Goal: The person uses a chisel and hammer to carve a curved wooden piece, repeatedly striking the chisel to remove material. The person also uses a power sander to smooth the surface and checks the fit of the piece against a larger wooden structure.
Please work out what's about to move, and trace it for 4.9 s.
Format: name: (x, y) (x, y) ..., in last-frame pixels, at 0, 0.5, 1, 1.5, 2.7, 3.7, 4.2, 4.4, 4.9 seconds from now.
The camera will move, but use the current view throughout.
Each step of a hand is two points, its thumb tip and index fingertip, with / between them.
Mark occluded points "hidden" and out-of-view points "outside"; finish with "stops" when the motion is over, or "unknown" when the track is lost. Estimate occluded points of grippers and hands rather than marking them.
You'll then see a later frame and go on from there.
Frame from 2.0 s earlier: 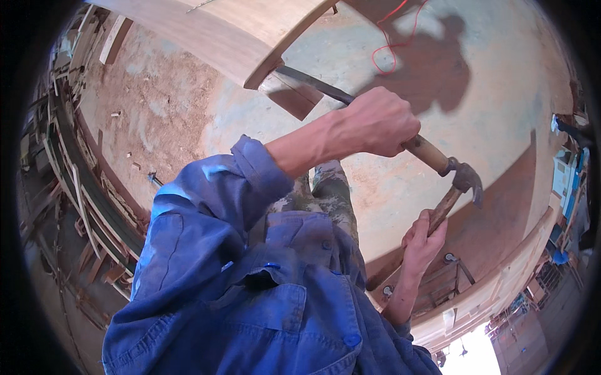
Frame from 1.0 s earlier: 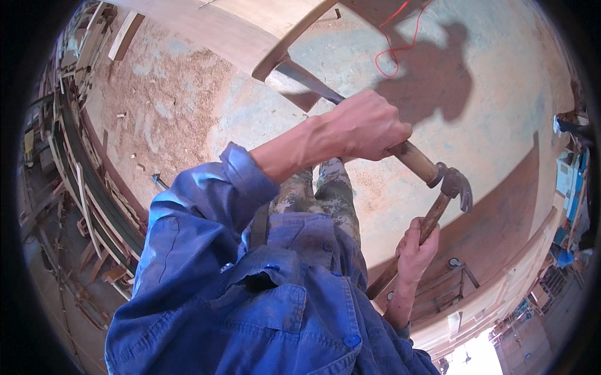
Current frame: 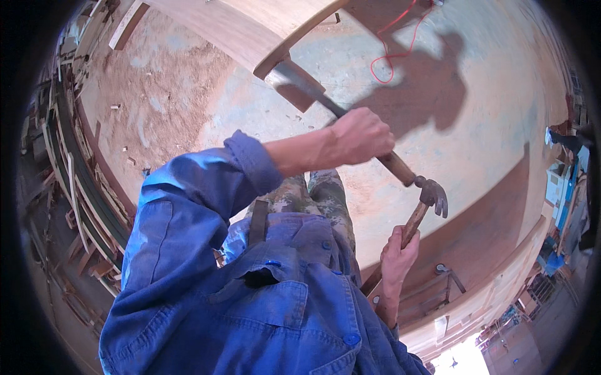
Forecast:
wooden-handled chisel: (349, 122) outside hidden hidden (308, 128) (214, 106) (232, 164) (293, 156) (295, 146)
claw hammer: (408, 236) (439, 202) (443, 194) (508, 140) (461, 194) (412, 268) (409, 220) (410, 237) (416, 268)
left hand: (375, 148)/(372, 146) (393, 15)/outside (378, 10)/outside (393, 45)/(362, 37) (342, 140)/(326, 119) (246, 92)/(243, 91) (256, 161)/(243, 149) (329, 172)/(299, 156) (332, 159)/(305, 146)
right hand: (398, 229)/(398, 233) (430, 194)/(429, 199) (432, 188)/(430, 192) (502, 121)/(494, 98) (438, 206)/(454, 188) (384, 268)/(415, 242) (397, 231)/(406, 229) (397, 247)/(403, 242) (397, 270)/(408, 257)

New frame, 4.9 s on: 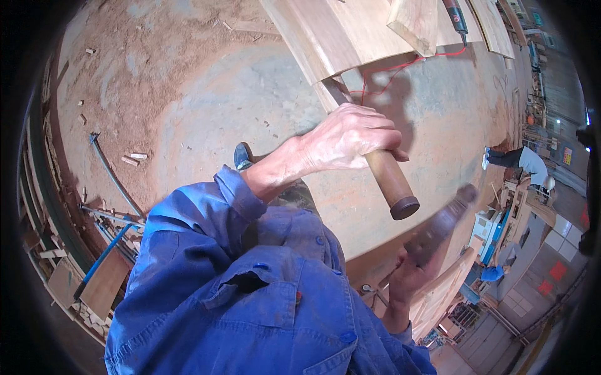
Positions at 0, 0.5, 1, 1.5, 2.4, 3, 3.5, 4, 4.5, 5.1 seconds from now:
wooden-handled chisel: (370, 145) (362, 140) (284, 214) (281, 192) (316, 138) (347, 157) (347, 161) (338, 165) stops
claw hammer: (424, 246) (407, 251) (349, 246) (323, 240) (316, 186) (322, 205) (319, 203) (311, 201) (312, 199) (316, 197)
left hand: (395, 162)/(384, 148) (378, 175)/(372, 157) (303, 231)/(306, 221) (284, 201)/(290, 195) (315, 149)/(314, 147) (332, 176)/(332, 172) (344, 173)/(338, 170) (341, 175)/(336, 173) (341, 179)/(337, 174) (346, 178)/(340, 169)
right hand: (416, 246)/(413, 241) (395, 247)/(403, 241) (334, 245)/(338, 236) (318, 233)/(316, 232) (324, 187)/(322, 182) (333, 215)/(334, 206) (333, 216)/(337, 207) (319, 220)/(324, 203) (321, 204)/(317, 195) (325, 199)/(317, 193)

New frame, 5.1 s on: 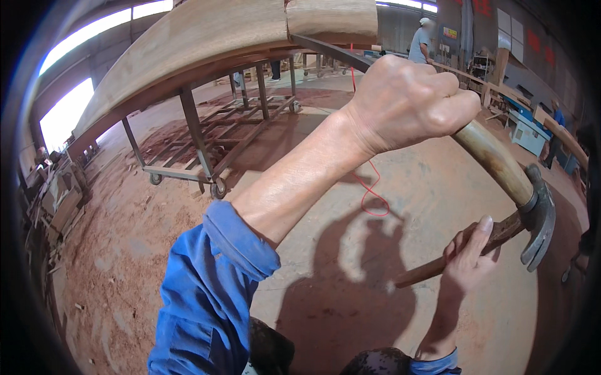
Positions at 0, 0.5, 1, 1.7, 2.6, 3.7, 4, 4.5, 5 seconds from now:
wooden-handled chisel: (430, 108) (445, 115) (436, 97) (437, 91) (446, 97) (438, 92) (434, 93) (450, 95) (440, 88)
claw hammer: (484, 244) (493, 258) (492, 257) (500, 247) (503, 266) (491, 243) (498, 239) (497, 262) (506, 265)
left hand: (464, 109)/(444, 105) (475, 114)/(458, 112) (460, 99)/(451, 100) (457, 92)/(450, 92) (461, 100)/(453, 100) (450, 91)/(452, 91) (447, 90)/(448, 91) (467, 101)/(461, 97) (454, 101)/(452, 94)
right hand: (496, 219)/(477, 240) (510, 234)/(490, 254) (507, 237)/(487, 255) (512, 223)/(492, 236) (519, 240)/(498, 258) (501, 210)/(486, 231) (501, 212)/(488, 231) (507, 238)/(493, 257) (528, 237)/(506, 260)

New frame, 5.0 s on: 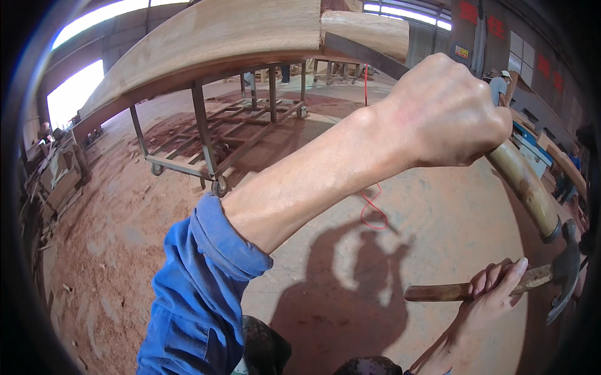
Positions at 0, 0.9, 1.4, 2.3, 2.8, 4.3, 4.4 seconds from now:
wooden-handled chisel: (460, 114) (459, 95) (463, 111) (460, 113) (466, 76) (469, 99) (470, 101)
claw hammer: (502, 284) (508, 265) (499, 283) (500, 268) (502, 275) (519, 278) (519, 277)
left hand: (471, 128)/(471, 121) (476, 112)/(473, 107) (485, 113)/(480, 113) (483, 115)/(471, 115) (487, 87)/(480, 83) (489, 108)/(487, 106) (488, 108)/(487, 107)
right hand: (525, 259)/(503, 279) (516, 235)/(504, 254) (512, 260)/(496, 281) (517, 235)/(500, 253) (514, 248)/(499, 269) (539, 243)/(520, 267) (542, 244)/(523, 266)

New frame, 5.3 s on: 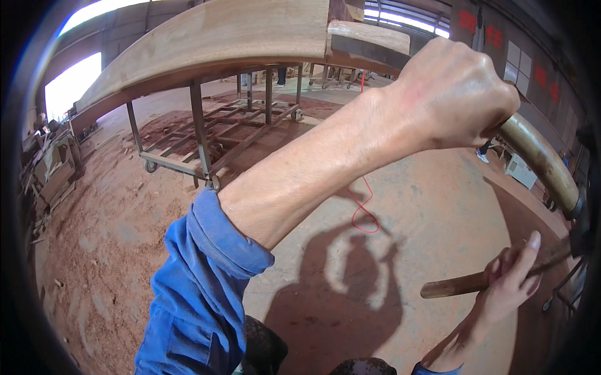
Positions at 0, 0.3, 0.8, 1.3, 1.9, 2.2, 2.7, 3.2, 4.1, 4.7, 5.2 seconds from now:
wooden-handled chisel: (468, 96) (468, 96) (473, 105) (460, 99) (463, 122) (467, 117) (463, 105) (464, 139) (448, 127) (447, 129) (398, 182)
claw hammer: (512, 272) (513, 270) (515, 273) (515, 259) (509, 279) (503, 275) (508, 270) (499, 289) (489, 262) (489, 277) (480, 270)
left hand: (487, 116)/(486, 109) (483, 111)/(483, 105) (493, 118)/(485, 109) (483, 116)/(481, 111) (484, 127)/(476, 127) (479, 128)/(475, 122) (478, 119)/(474, 114) (484, 142)/(476, 140) (476, 132)/(465, 127) (469, 137)/(456, 136) (423, 193)/(426, 189)
right hand: (532, 230)/(515, 252) (532, 228)/(516, 247) (534, 232)/(519, 255) (528, 224)/(514, 248) (522, 248)/(505, 271) (523, 236)/(505, 260) (518, 233)/(504, 251) (517, 257)/(502, 277) (497, 231)/(485, 247) (504, 248)/(490, 267) (488, 249)/(475, 263)

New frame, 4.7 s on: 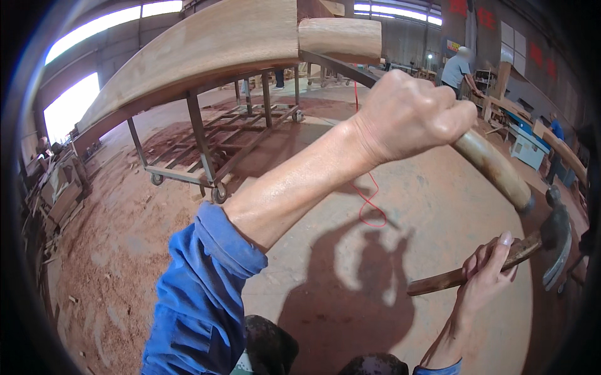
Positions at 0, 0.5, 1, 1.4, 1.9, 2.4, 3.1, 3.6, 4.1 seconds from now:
wooden-handled chisel: (430, 112) (386, 173) (243, 310) (236, 303) (205, 342) (67, 212) (181, 60) (195, 20) hidden
claw hammer: (493, 265) (483, 259) (392, 312) (419, 325) (465, 345) hidden (257, 27) (252, 27) (200, 38)
small curved sandpaper piece: hidden hidden hidden hidden hidden hidden hidden (275, 44) (270, 65)
left hand: (455, 118)/(441, 118) (415, 182)/(417, 177) (250, 317)/(241, 319) (243, 309)/(238, 311) (226, 349)/(215, 350) (139, 303)/(122, 279) (190, 71)/(191, 66) (261, 23)/(234, 34) (206, 44)/(196, 41)
right hand: (508, 233)/(494, 255) (491, 236)/(479, 251) (389, 316)/(395, 318) (371, 342)/(374, 339) (450, 353)/(457, 357) unknown

